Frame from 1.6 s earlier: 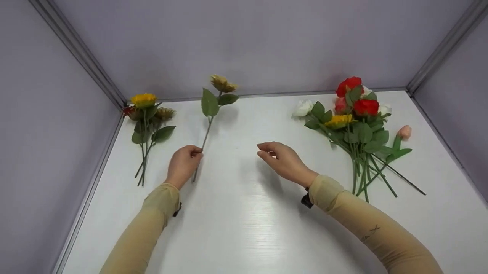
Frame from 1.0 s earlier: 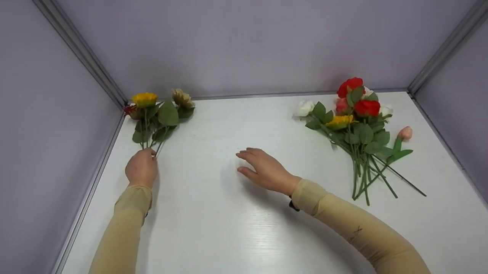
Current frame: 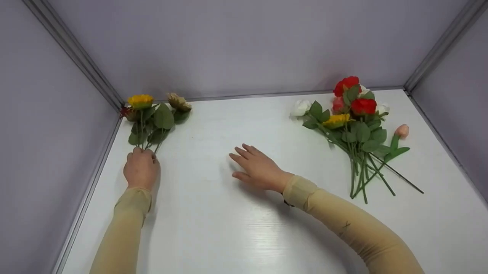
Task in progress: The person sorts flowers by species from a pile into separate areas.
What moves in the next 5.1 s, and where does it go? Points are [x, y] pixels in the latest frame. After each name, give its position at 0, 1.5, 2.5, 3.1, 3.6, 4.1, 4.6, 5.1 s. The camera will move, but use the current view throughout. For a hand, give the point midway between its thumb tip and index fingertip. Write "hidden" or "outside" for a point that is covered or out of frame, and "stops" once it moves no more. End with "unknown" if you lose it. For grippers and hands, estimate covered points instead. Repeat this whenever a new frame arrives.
small red rose: [348, 97] [348, 97] [349, 98] [349, 98] [323, 107] [294, 120] [293, 124] [289, 126]
left hand: [156, 157] [287, 183] [324, 203] [322, 198] [300, 170] [290, 166] [283, 171] [281, 170]
right hand: [233, 163] [342, 126] [348, 133] [343, 116] [317, 120] [292, 131] [290, 135] [285, 139]

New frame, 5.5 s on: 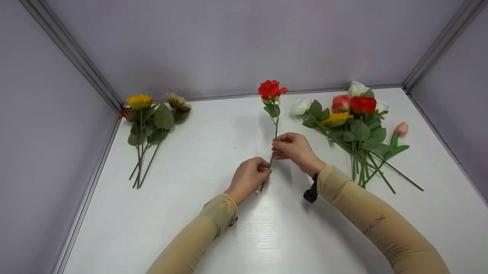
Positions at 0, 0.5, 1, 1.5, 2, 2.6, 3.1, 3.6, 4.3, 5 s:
small red rose: [276, 130] [222, 130] [214, 135] [219, 134] stops
pink rose: [342, 104] [342, 104] [342, 104] [342, 104] [342, 104] [342, 104] [342, 104] [342, 104] [346, 111] [352, 123]
left hand: [271, 168] [217, 160] [206, 163] [209, 162] [228, 152] [285, 173] [318, 192] [332, 204] [331, 207] [325, 193]
right hand: [273, 141] [255, 147] [240, 155] [248, 155] [278, 139] [338, 123] [366, 145] [351, 147] [358, 153] [349, 143]

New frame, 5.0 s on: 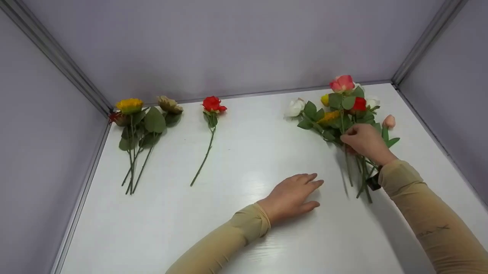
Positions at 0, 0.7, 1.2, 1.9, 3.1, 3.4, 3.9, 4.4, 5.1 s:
pink rose: [343, 120] [291, 112] [276, 120] [259, 128] [196, 137] stops
left hand: [320, 190] [286, 164] [270, 167] [259, 165] [202, 162] [207, 164] [218, 154] [272, 161] [322, 191]
right hand: [342, 139] [288, 127] [273, 130] [259, 136] [242, 152] [245, 152] [270, 140] [322, 122] [361, 125]

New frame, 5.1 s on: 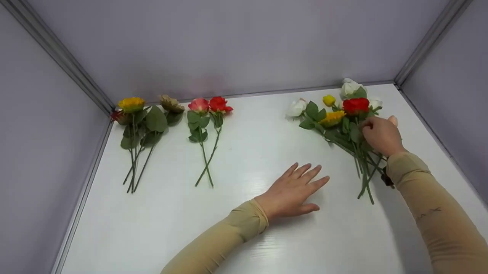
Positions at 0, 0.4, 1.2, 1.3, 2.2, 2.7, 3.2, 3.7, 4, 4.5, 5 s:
large red rose: [357, 132] [357, 133] [356, 137] [356, 137] [362, 133] [339, 130] [281, 132] [259, 139] [259, 139] [257, 139] [229, 131]
left hand: [323, 191] [330, 198] unknown
right hand: [363, 126] [368, 137] [361, 143] [359, 143] [360, 131] [334, 125] [282, 127] [260, 132] [260, 132] [258, 135] [247, 140]

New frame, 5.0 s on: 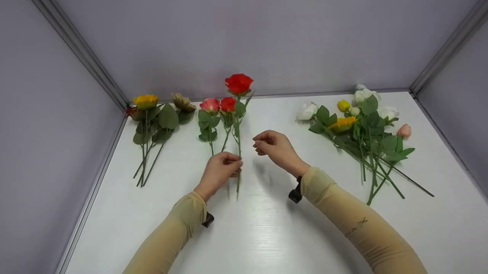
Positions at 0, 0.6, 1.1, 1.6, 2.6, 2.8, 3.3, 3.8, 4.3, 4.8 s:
large red rose: [239, 132] [215, 133] stops
white rose: [380, 132] [380, 132] [380, 132] [380, 132] [380, 132] [380, 132] [381, 136] [382, 135] [394, 136] [351, 128]
left hand: [242, 160] [216, 154] [218, 155] [218, 151] [310, 186] [324, 197] unknown
right hand: [255, 141] [242, 155] [244, 158] [253, 155] [370, 131] [380, 137] [383, 143] [385, 138] [394, 135] [349, 121]

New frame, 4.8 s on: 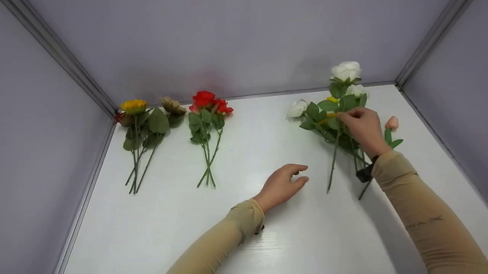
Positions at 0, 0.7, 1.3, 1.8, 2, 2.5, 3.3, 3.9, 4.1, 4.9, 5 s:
white rose: [340, 123] [264, 125] [256, 128] [255, 128] [255, 128] [231, 123] [220, 134] stops
left hand: [307, 172] [267, 168] [259, 168] [260, 168] [258, 166] [228, 160] [206, 158] [207, 155] [208, 147] [282, 165] [291, 169]
right hand: [338, 116] [264, 118] [262, 120] [256, 139] [254, 139] [250, 142] [256, 146] [262, 145] [268, 143] [335, 117] [343, 116]

